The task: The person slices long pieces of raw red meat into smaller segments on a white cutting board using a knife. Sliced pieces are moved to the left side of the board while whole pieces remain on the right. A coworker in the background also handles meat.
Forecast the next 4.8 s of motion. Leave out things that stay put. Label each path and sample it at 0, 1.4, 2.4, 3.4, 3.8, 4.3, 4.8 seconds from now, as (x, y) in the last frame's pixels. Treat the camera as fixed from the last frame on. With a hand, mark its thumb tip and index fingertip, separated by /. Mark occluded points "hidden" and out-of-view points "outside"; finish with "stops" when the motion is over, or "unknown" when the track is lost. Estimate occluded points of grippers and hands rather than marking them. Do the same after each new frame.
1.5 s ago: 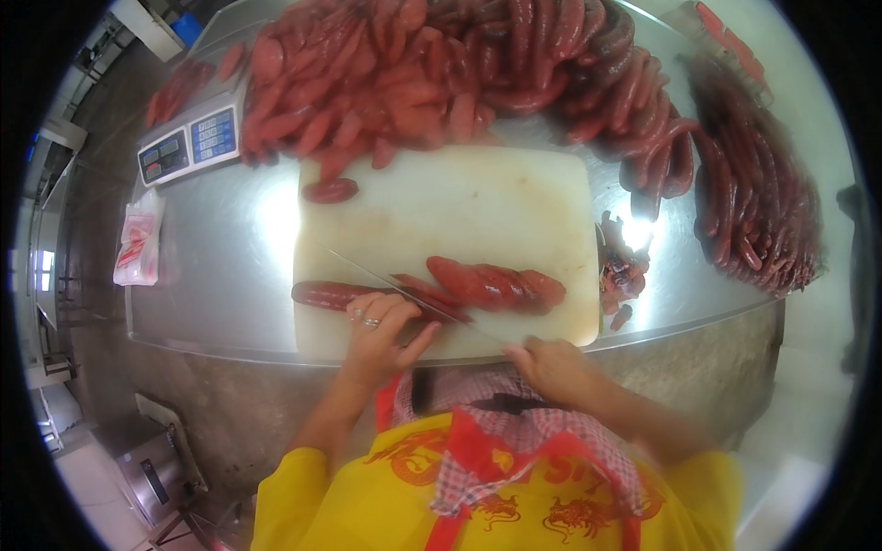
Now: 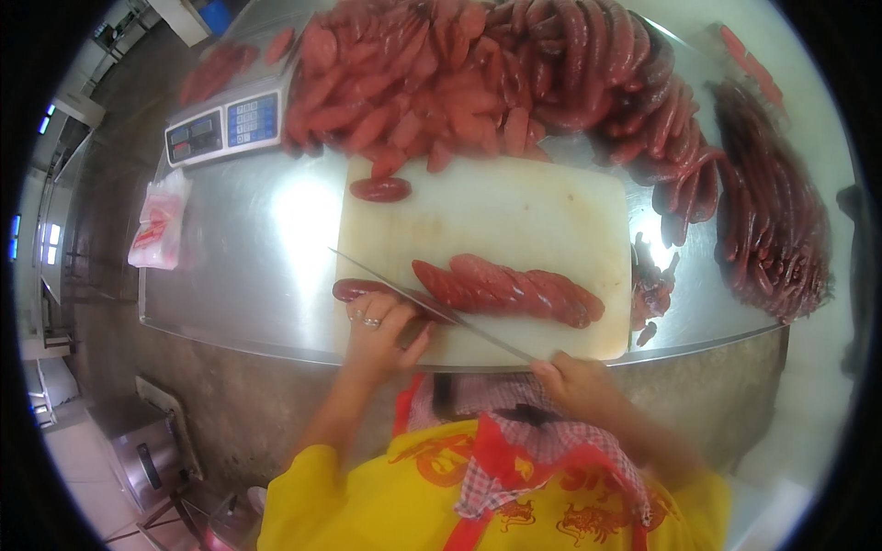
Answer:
long kitchen knife: (452, 317) (451, 347) (385, 297) (575, 325) (529, 131) (585, 184) (632, 235)
red sausage cut into diagonal slices: (469, 292) (464, 289) (471, 285) (521, 258) (431, 13) hidden hidden
small bunch of red sausage slices: hidden hidden hidden hidden (460, 205) (460, 205) (466, 152)
left hand: (425, 327)/(419, 312) (383, 322)/(378, 306) (366, 309)/(361, 302) (540, 250)/(491, 221) (455, 26)/outside (445, 2)/outside (484, 212)/(508, 193)
right hand: (530, 375)/(546, 372) (518, 401)/(546, 403) (430, 332)/(444, 326) (604, 329)/(599, 376) (567, 137)/(555, 203) (620, 248)/(593, 294) (653, 312)/(620, 345)

